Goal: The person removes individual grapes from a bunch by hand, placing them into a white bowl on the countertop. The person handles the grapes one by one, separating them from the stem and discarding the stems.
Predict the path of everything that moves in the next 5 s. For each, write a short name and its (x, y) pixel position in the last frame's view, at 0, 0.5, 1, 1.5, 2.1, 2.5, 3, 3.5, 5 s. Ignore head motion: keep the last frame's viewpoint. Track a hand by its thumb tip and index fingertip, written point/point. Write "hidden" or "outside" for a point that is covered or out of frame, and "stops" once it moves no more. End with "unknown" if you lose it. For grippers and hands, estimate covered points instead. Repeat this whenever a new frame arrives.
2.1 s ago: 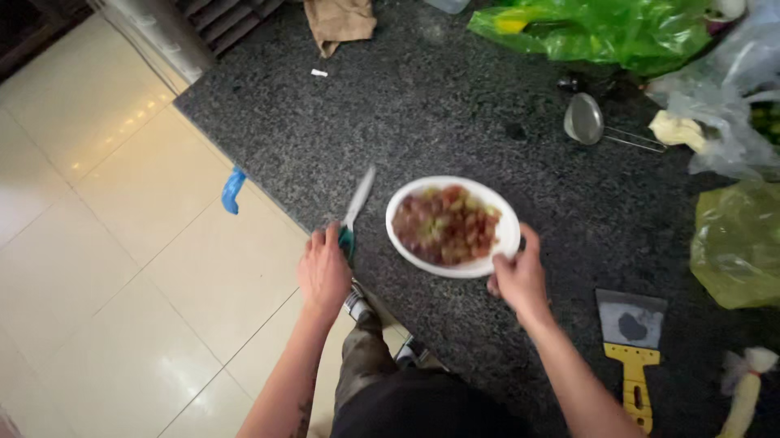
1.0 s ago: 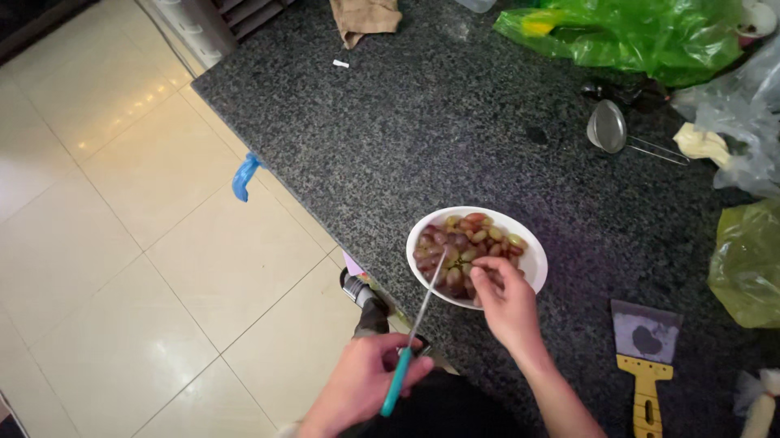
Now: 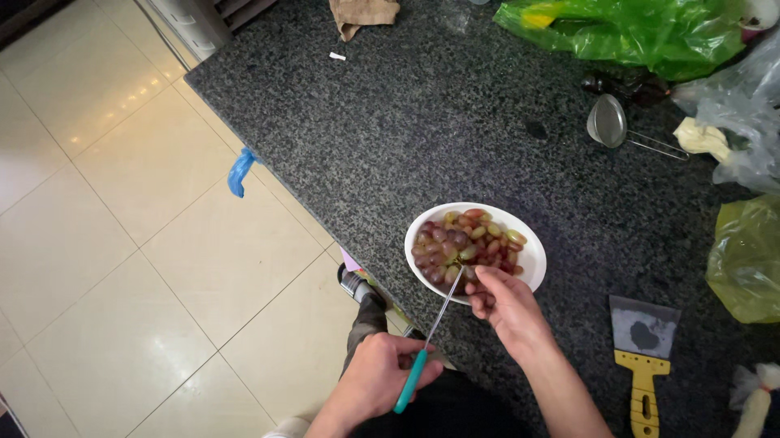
teal-handled scissors: (429, 338) (353, 241) (367, 191) stops
bunch of purple grapes: (442, 255) (442, 255) (442, 255) (442, 255) (458, 260) (463, 224) (505, 224) (501, 241) (500, 259)
left hand: (438, 366)/(437, 363) (371, 258)/(353, 272) (368, 230)/(354, 202) (472, 291)/(459, 222) (445, 288)/(470, 236) (478, 260)/(470, 200) (522, 243)/(509, 185) (474, 218)/(483, 193) (467, 235)/(486, 219)
right hand: (476, 271)/(475, 275) (479, 272)/(480, 276) (522, 266)/(532, 251) (535, 256)/(532, 244) (514, 259)/(509, 251) (519, 243)/(506, 240) (522, 206)/(488, 209) (541, 216)/(509, 221) (509, 251)/(511, 234)

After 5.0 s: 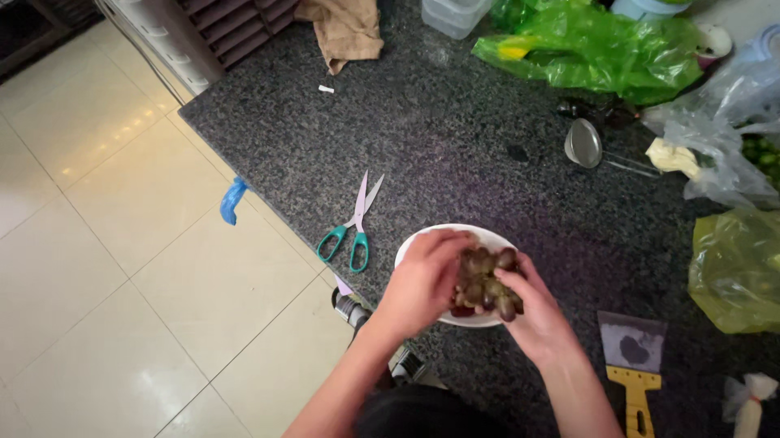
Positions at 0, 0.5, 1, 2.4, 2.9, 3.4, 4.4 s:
bunch of purple grapes: (487, 280) (491, 287) (488, 285) (490, 287) (495, 299) (489, 299) (488, 289)
left hand: (453, 258)/(471, 242) (467, 290)/(473, 268) (464, 287)/(463, 270) (465, 270)/(478, 244) (482, 273)/(510, 261) (476, 277)/(496, 272) (459, 266)/(467, 251)
right hand: (496, 272)/(497, 255) (492, 275)/(494, 263) (495, 273)/(496, 260) (499, 288)/(497, 249) (482, 291)/(480, 259) (473, 289)/(473, 249) (483, 288)/(481, 248)

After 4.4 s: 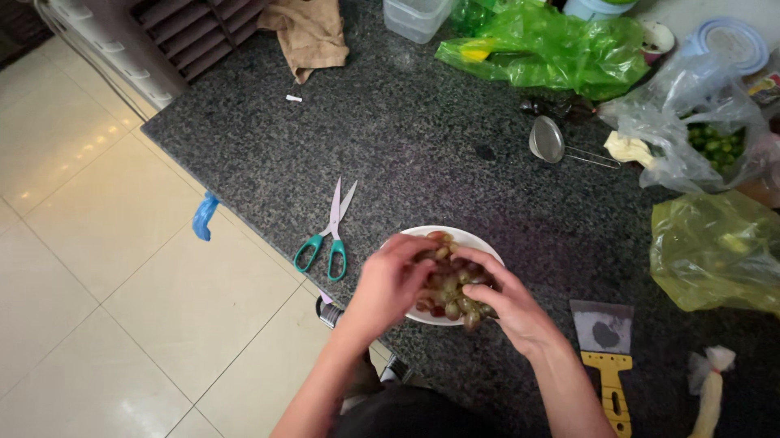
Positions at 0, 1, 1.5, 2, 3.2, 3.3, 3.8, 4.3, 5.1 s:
bunch of purple grapes: (466, 287) (481, 289) (479, 286) (476, 281) (486, 281) (488, 278) (503, 274) (508, 267) (495, 262)
left hand: (435, 267)/(442, 252) (458, 276)/(472, 265) (448, 289)/(468, 270) (451, 282)/(460, 261) (461, 276)/(464, 246) (454, 273)/(456, 247) (411, 281)/(410, 264) (419, 287)/(418, 263) (496, 294)/(492, 276)
right hand: (461, 287)/(456, 248) (477, 286)/(477, 241) (475, 285)/(474, 242) (478, 278)/(477, 237) (499, 282)/(499, 244) (505, 282)/(504, 241) (514, 278)/(513, 237) (531, 269)/(523, 244) (504, 273)/(514, 241)

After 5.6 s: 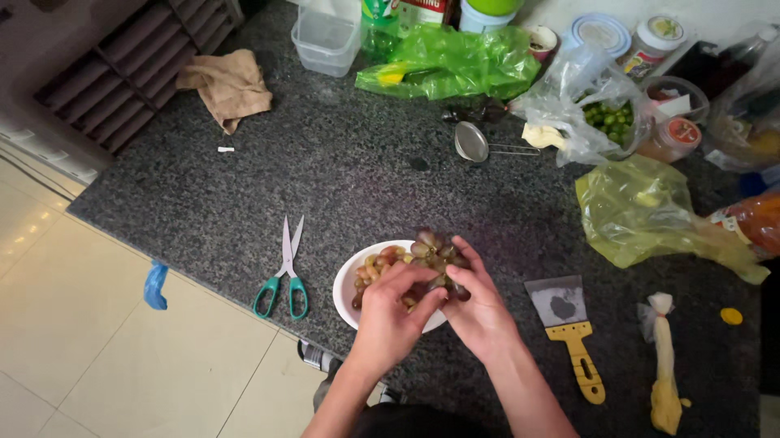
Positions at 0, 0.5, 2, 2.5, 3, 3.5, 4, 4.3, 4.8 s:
bunch of purple grapes: (440, 262) (448, 254) (445, 249) (453, 247) (453, 249) (455, 249) (429, 262) (425, 270) (413, 281)
left hand: (445, 292)/(439, 276) (441, 296)/(439, 289) (432, 278)/(431, 254) (439, 278)/(431, 255) (442, 277)/(437, 253) (400, 287)/(400, 269) (440, 289)/(422, 264) (432, 288)/(415, 271) (410, 276)/(400, 267)
right hand: (452, 269)/(455, 241) (455, 259)/(466, 231) (450, 251)/(470, 247) (450, 252)/(483, 250) (455, 246)/(482, 242) (470, 239)/(480, 243) (449, 262)/(456, 257) (458, 262)/(457, 263) (436, 282)/(431, 262)

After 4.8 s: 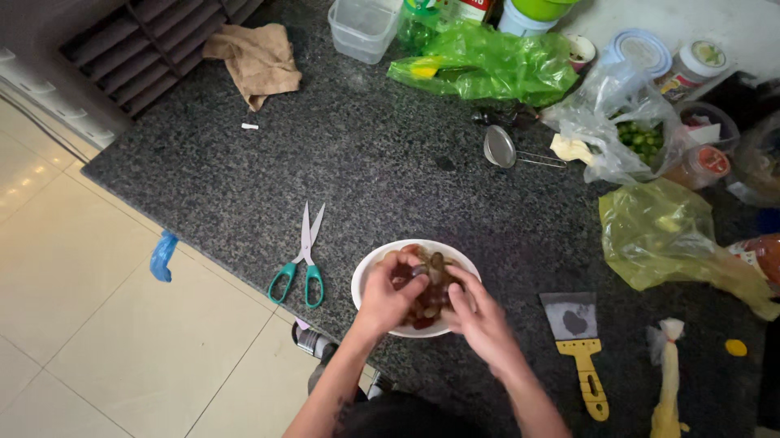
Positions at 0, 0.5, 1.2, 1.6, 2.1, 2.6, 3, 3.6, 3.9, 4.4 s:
bunch of purple grapes: (429, 282) (426, 285) (432, 282) (436, 281) (437, 280) (437, 280) (455, 278) (466, 274) stops
left hand: (426, 277)/(416, 267) (430, 285)/(429, 266) (434, 283)/(435, 269) (435, 283)/(433, 270) (431, 283)/(430, 268) (432, 281)/(429, 269) (421, 280)/(419, 269) (413, 281)/(417, 258) (409, 284)/(398, 282) (376, 291)/(377, 273)
right hand: (454, 286)/(449, 265) (444, 280)/(436, 266) (451, 274)/(448, 269) (450, 272)/(447, 267) (450, 273)/(447, 269) (453, 269)/(448, 265) (474, 266)/(473, 263) (484, 267)/(485, 261) stops

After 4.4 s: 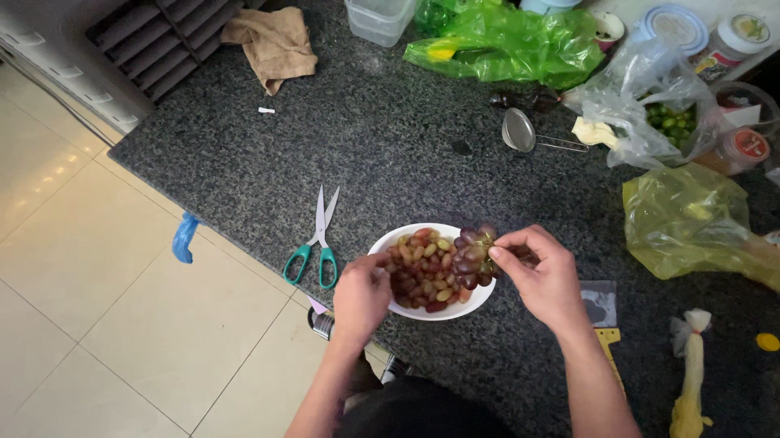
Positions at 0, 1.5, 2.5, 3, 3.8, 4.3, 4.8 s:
left hand: (388, 276)/(389, 259) (466, 270)/(461, 249) (459, 273)/(455, 256) (440, 268)/(435, 250) (415, 270)/(417, 250) (429, 271)/(429, 248) (409, 285)/(410, 269)
right hand: (493, 250)/(497, 243) (479, 256)/(482, 251) (477, 262)/(476, 257) (492, 256)/(493, 252) (503, 249)/(503, 243) (498, 250)/(501, 242) (495, 253)/(497, 245)

